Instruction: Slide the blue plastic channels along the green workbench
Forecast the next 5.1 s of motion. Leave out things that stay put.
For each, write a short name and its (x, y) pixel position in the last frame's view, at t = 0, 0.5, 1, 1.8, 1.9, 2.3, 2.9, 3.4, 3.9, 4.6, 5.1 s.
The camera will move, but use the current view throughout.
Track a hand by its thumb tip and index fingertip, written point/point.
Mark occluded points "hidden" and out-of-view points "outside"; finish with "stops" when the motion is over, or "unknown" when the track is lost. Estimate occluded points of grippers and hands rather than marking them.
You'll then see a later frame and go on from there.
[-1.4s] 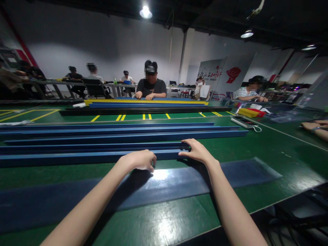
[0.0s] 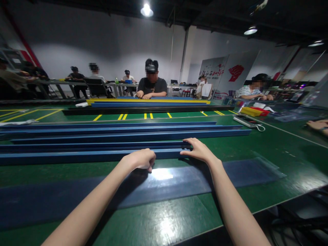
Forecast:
clear plastic film strip: (135, 187) (131, 168) (127, 145) (125, 154) (125, 152) (122, 150) (121, 149) (119, 148) (117, 148) (115, 148) (114, 148)
left hand: (148, 171)/(150, 169) (155, 160)/(157, 161) (156, 146)/(159, 144) (162, 148)/(162, 147) (162, 149)/(163, 149) (161, 148)/(161, 146) (161, 148)/(158, 141) (162, 148)/(160, 142) (163, 149)/(161, 142) (160, 147)/(159, 144) (160, 148)/(157, 149)
right hand: (181, 153)/(182, 141) (180, 147)/(181, 141) (166, 152)/(164, 142) (171, 146)/(173, 139) (173, 145)/(175, 139) (180, 143)/(181, 140) (172, 146)/(172, 138) (181, 141)/(181, 142) (182, 143)/(185, 143) (171, 148)/(171, 145) (182, 139)/(184, 146)

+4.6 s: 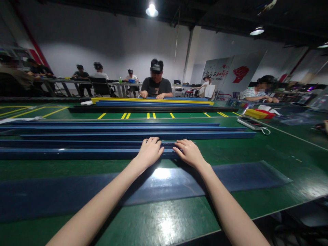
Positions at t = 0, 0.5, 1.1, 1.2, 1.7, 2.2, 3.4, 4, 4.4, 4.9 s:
left hand: (163, 147)/(162, 144) (163, 148)/(160, 148) (167, 149)/(169, 147) (167, 150)/(169, 146) (159, 144)/(155, 148) (166, 149)/(167, 143) (164, 146)/(160, 147) (170, 152)/(170, 146) (169, 151)/(166, 147) (171, 154)/(171, 151)
right hand: (174, 149)/(173, 146) (185, 139)/(187, 146) (179, 146)/(179, 149) (178, 148)/(176, 148) (187, 140)/(189, 146) (177, 147)/(174, 141) (183, 143)/(182, 142) (182, 145)/(180, 145) (198, 137)/(195, 137) (202, 144)/(197, 147)

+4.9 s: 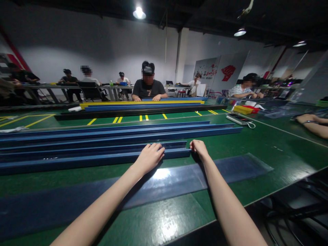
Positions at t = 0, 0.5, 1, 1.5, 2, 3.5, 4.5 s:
right hand: (193, 143)/(189, 145) (193, 145)/(190, 147) (185, 142)/(187, 147) (185, 144)/(187, 147) stops

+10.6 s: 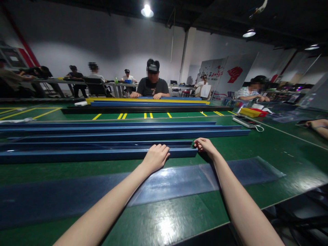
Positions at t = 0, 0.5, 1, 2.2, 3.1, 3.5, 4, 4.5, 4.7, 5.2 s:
right hand: (197, 141)/(195, 143) (179, 147)/(181, 149) (177, 153)/(177, 152) (174, 154)/(177, 151) (184, 149)/(192, 148) (184, 152)/(192, 150) stops

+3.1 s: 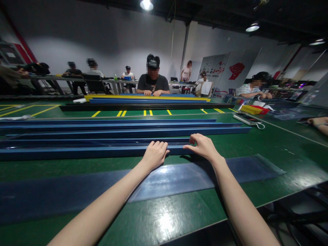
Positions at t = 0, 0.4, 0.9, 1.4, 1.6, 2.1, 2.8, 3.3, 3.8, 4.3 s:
right hand: (184, 146)/(192, 145) (183, 149)/(192, 147) (183, 148)/(191, 148) (183, 148)/(191, 148) (183, 148)/(191, 149) (183, 148)/(191, 149) (183, 149)/(191, 148) (183, 149)/(191, 148) (183, 149)/(191, 148) (176, 150)/(181, 149)

